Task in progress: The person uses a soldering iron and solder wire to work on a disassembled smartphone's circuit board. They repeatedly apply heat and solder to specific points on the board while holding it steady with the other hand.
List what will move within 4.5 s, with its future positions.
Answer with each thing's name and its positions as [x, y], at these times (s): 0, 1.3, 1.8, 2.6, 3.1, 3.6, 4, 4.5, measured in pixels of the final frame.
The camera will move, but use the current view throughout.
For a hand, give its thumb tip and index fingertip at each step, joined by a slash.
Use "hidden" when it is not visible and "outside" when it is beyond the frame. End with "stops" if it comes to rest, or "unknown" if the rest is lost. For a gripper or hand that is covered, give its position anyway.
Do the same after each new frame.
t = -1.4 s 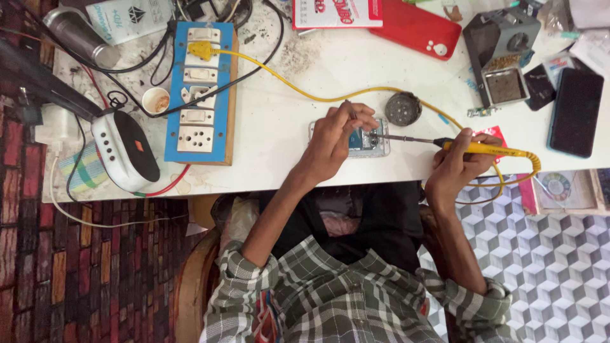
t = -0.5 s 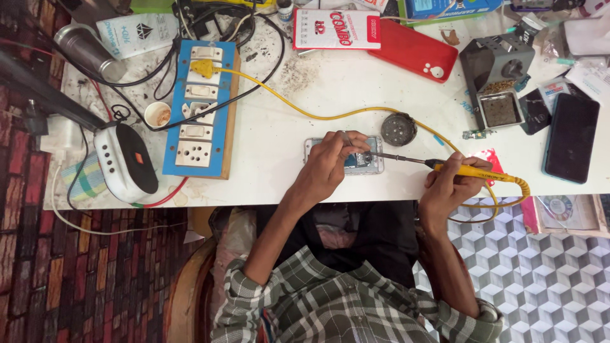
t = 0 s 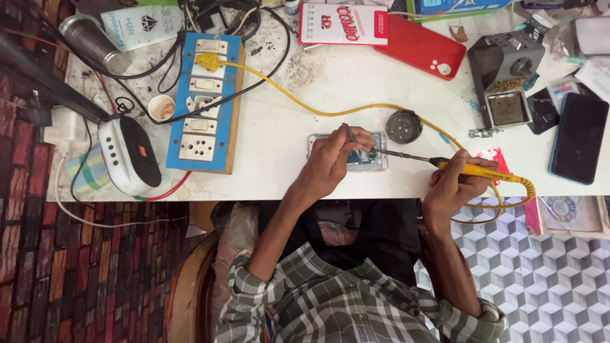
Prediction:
yellow soldering iron: [453, 166] [465, 164] [465, 154] [570, 152] [466, 165] [453, 167] stops
metal tweezers: [350, 135] [344, 142] [343, 142] [344, 143] [345, 144] [335, 144] stops
left hand: [348, 138]/[361, 133] [348, 148]/[350, 154] [349, 149]/[361, 141] [340, 147]/[359, 137] [338, 147]/[352, 142] [335, 148]/[337, 156] [337, 146]/[342, 152] [339, 146]/[349, 148]
right hand: [465, 152]/[460, 162] [485, 152]/[477, 163] [486, 141]/[481, 156] [607, 157]/[586, 166] [482, 151]/[481, 158] [471, 156]/[470, 162] [472, 159]/[471, 162] [469, 152]/[467, 160]

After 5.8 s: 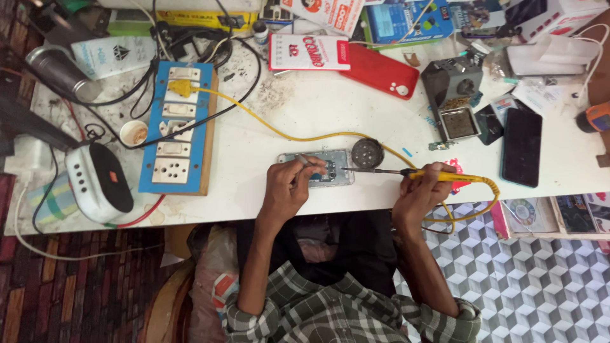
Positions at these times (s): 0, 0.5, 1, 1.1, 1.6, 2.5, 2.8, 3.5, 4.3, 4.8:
right hand: [439, 164]/[434, 168] [429, 161]/[422, 169] [427, 165]/[424, 171] [427, 168]/[423, 172] [430, 166]/[425, 172] stops

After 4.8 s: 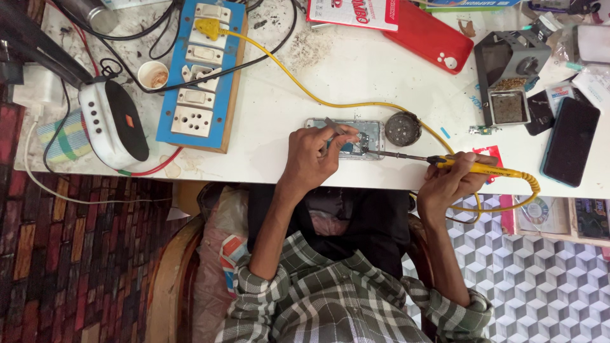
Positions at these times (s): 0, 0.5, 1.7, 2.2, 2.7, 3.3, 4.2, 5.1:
yellow soldering iron: [450, 164] [449, 162] [450, 161] [448, 158] [446, 159] [446, 157] [441, 156] [438, 158]
right hand: [475, 154]/[462, 160] [471, 151]/[460, 157] [472, 150]/[461, 159] [466, 148]/[459, 153] [465, 148]/[458, 153] [467, 146]/[457, 155] [466, 146]/[456, 150] [457, 148]/[454, 152]

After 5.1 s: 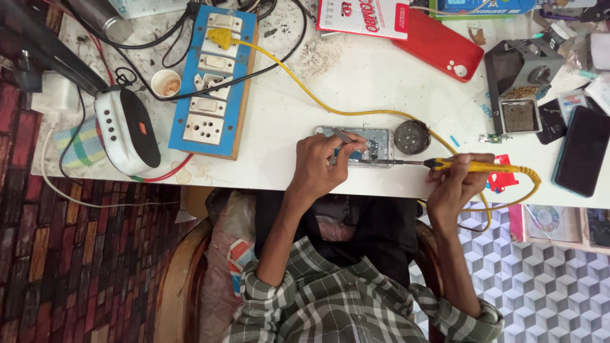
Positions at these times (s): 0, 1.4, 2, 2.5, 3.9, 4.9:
yellow soldering iron: [447, 165] [451, 171] [452, 176] [461, 177] [459, 180] [583, 181]
metal tweezers: [345, 138] [346, 138] [346, 140] [346, 140] [346, 142] [365, 134]
right hand: [467, 155]/[464, 159] [469, 163]/[466, 168] [472, 168]/[465, 172] [488, 166]/[480, 175] [480, 171]/[473, 177] outside/[573, 189]

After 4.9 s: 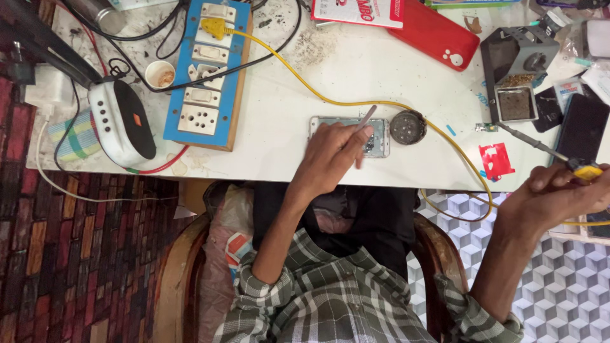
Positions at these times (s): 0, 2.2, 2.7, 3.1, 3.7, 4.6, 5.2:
yellow soldering iron: [583, 171] [509, 209] [504, 209] [489, 175] [491, 195] [487, 192] [476, 201]
metal tweezers: [361, 124] [384, 184] [386, 197] [361, 183] [366, 189] stops
round dark metal tin: [408, 127] [412, 142] [403, 149] [387, 139] [386, 142] [386, 146] [389, 151]
left hand: [365, 131]/[366, 141] [409, 160]/[400, 132] [406, 166]/[386, 138] [389, 159]/[367, 127] [389, 159]/[367, 133] [392, 164]/[369, 135] [395, 169]/[367, 138]
right hand: outside/[573, 179] [520, 209]/[535, 207] [544, 214]/[522, 201] [516, 171]/[499, 173] [512, 208]/[511, 193] [512, 202]/[498, 192] [508, 210]/[494, 200]

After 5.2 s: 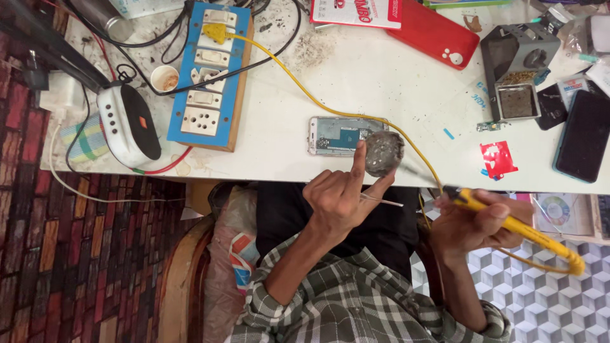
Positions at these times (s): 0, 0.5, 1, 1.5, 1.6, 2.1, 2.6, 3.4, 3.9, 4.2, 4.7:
yellow soldering iron: [474, 203] [478, 212] [480, 211] [488, 212] [479, 218] [491, 206] [487, 205] [517, 166] [455, 165] [456, 161] [469, 161]
metal tweezers: [360, 194] [356, 192] [359, 193] [359, 197] [354, 194] [359, 200] [354, 204] [339, 99] [301, 144] [301, 137] [285, 157]
round dark metal tin: [382, 153] [373, 147] [377, 149] [379, 150] [376, 149] [381, 153] [381, 160] [354, 86] stops
left hand: [390, 172]/[359, 141] [383, 164]/[353, 137] [383, 166]/[358, 140] [384, 168]/[360, 143] [382, 166]/[356, 140] [384, 171]/[362, 145] [384, 176]/[359, 148] [372, 109]/[341, 84] [305, 126]/[319, 120] [322, 138]/[328, 123] [329, 159]/[334, 144]
right hand: [505, 212]/[493, 201] [507, 213]/[501, 208] [516, 200]/[480, 206] [517, 218]/[497, 212] [516, 217]/[491, 217] [522, 217]/[504, 206] [527, 211]/[496, 207] [561, 169]/[524, 163] [490, 161]/[465, 160] [493, 154]/[467, 158] [501, 153]/[482, 159]

